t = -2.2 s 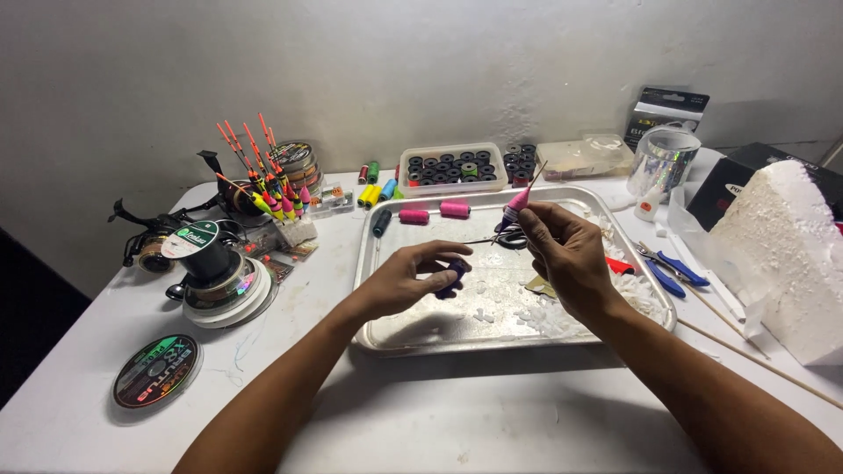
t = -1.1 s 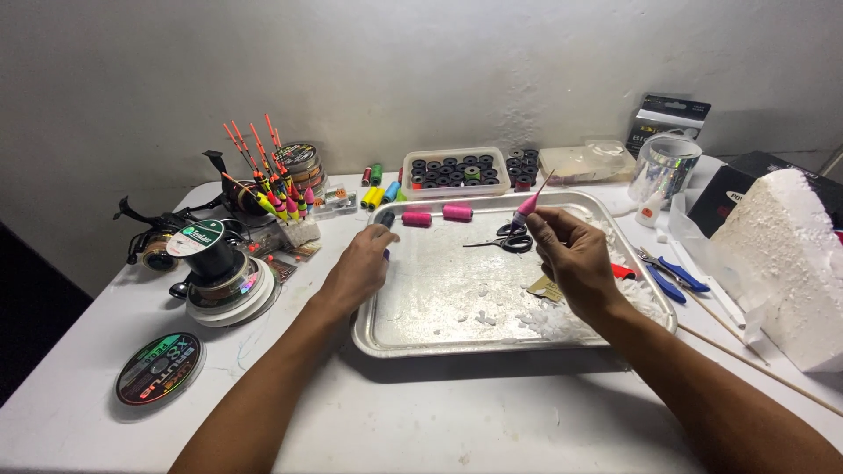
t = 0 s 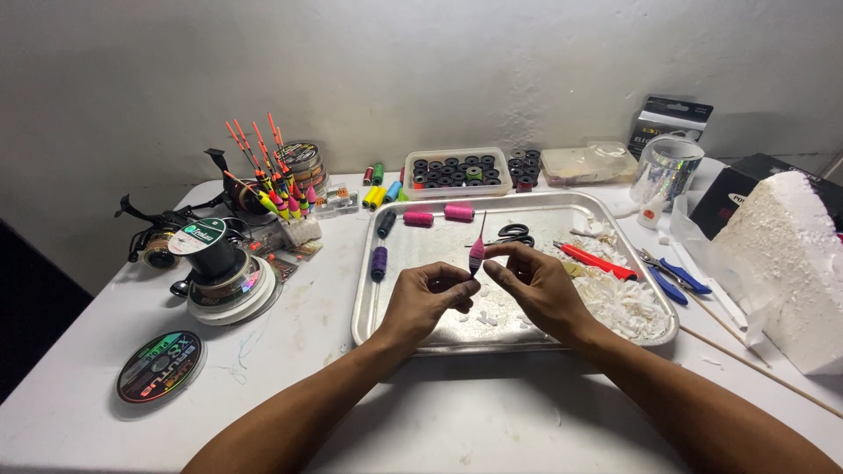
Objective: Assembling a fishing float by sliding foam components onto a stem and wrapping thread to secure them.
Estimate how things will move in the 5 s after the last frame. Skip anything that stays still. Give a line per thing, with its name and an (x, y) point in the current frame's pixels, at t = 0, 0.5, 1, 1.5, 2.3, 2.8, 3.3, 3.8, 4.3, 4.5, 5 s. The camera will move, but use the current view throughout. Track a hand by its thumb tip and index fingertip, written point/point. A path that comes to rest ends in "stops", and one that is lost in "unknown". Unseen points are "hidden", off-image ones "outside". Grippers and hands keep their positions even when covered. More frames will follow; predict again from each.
right hand: (486, 264)/(483, 254) (498, 265)/(497, 264) stops

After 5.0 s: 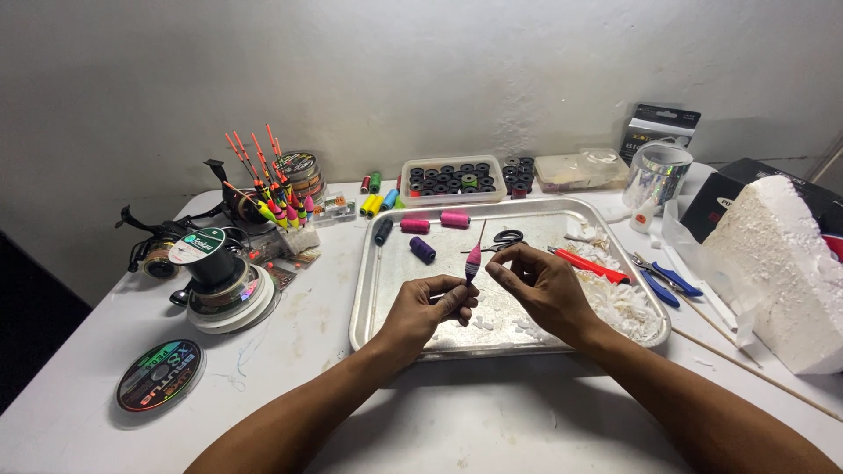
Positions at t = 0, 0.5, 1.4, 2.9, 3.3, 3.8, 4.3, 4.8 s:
left hand: (467, 288)/(476, 289) (470, 291)/(480, 293) (479, 300)/(477, 291) (472, 295)/(465, 292) stops

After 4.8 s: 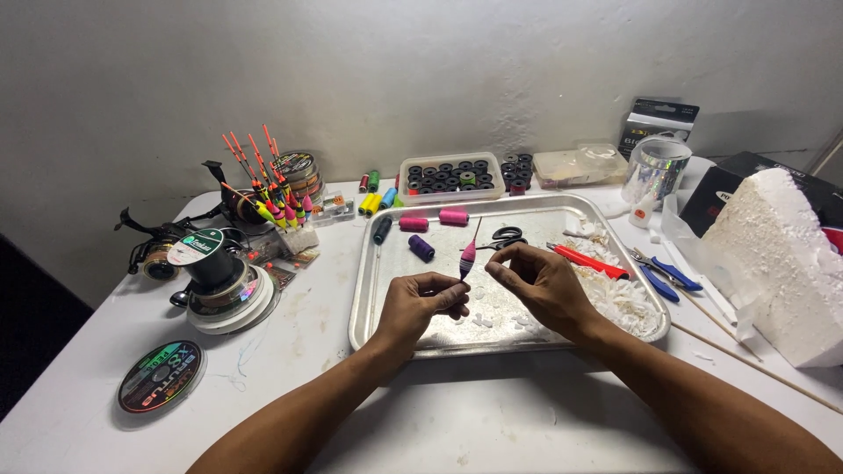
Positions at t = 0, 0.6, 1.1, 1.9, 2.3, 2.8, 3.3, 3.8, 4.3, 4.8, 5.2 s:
left hand: (468, 288)/(467, 285) (467, 288)/(466, 287) (467, 287)/(466, 287) (465, 285)/(468, 288) (467, 287)/(473, 290) (468, 288)/(477, 292) (467, 286)/(475, 291) (467, 288)/(478, 292) (470, 291)/(480, 297) (478, 295)/(473, 293) (476, 294)/(471, 293)
right hand: (490, 269)/(488, 269) (490, 269)/(489, 268) (491, 268)/(489, 268) (489, 270)/(488, 269) (488, 270)/(487, 269) (487, 271)/(485, 269) (488, 272)/(485, 269) (485, 271)/(483, 269) (482, 268)/(471, 262) (480, 275)/(470, 268) (485, 275)/(479, 271)

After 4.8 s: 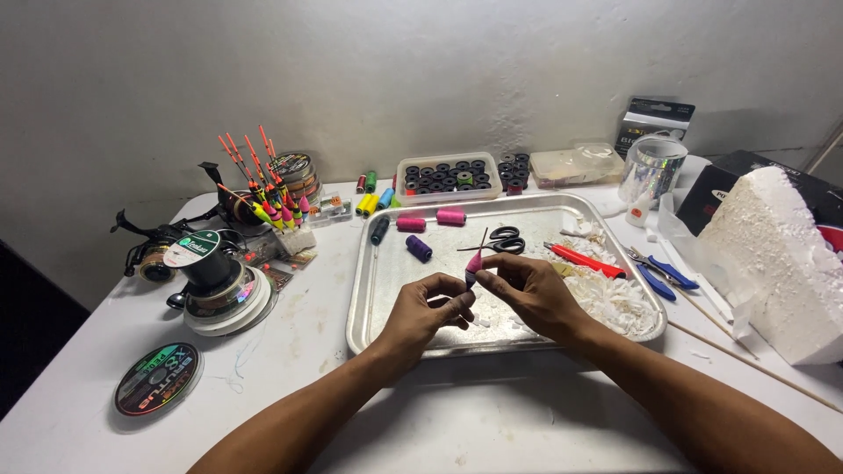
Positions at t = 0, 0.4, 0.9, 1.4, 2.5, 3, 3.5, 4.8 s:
pink and purple fishing float: (473, 269) (472, 268) (467, 262) (466, 261) (466, 259) (467, 259) (462, 256) (459, 256)
left hand: (475, 296)/(471, 293) (474, 295)/(468, 293) (466, 289)/(462, 286) (467, 287)/(463, 286) (463, 284)/(463, 286) (463, 283)/(464, 286) (459, 282)/(462, 284) (455, 278)/(460, 281)
right hand: (477, 275)/(467, 268) (482, 275)/(477, 271) (488, 274)/(486, 274) stops

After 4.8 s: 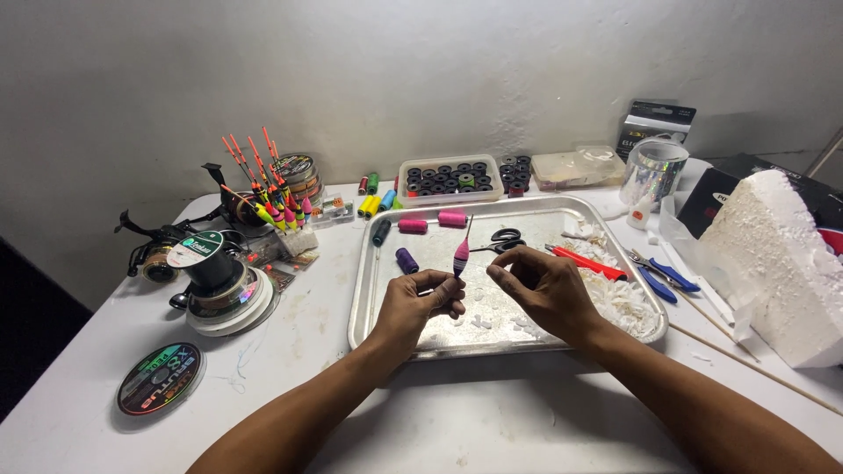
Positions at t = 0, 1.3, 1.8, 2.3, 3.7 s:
pink and purple fishing float: (461, 257) (466, 260) (466, 260) (470, 263) (478, 265)
left hand: (457, 279)/(462, 282) (460, 282)/(467, 284) (460, 283)/(468, 286) (463, 285)/(472, 291) (474, 294)/(470, 292)
right hand: (494, 271)/(492, 270) (498, 268)/(496, 267) (493, 273)/(491, 272) (491, 275)/(488, 274) (481, 267)/(468, 256)

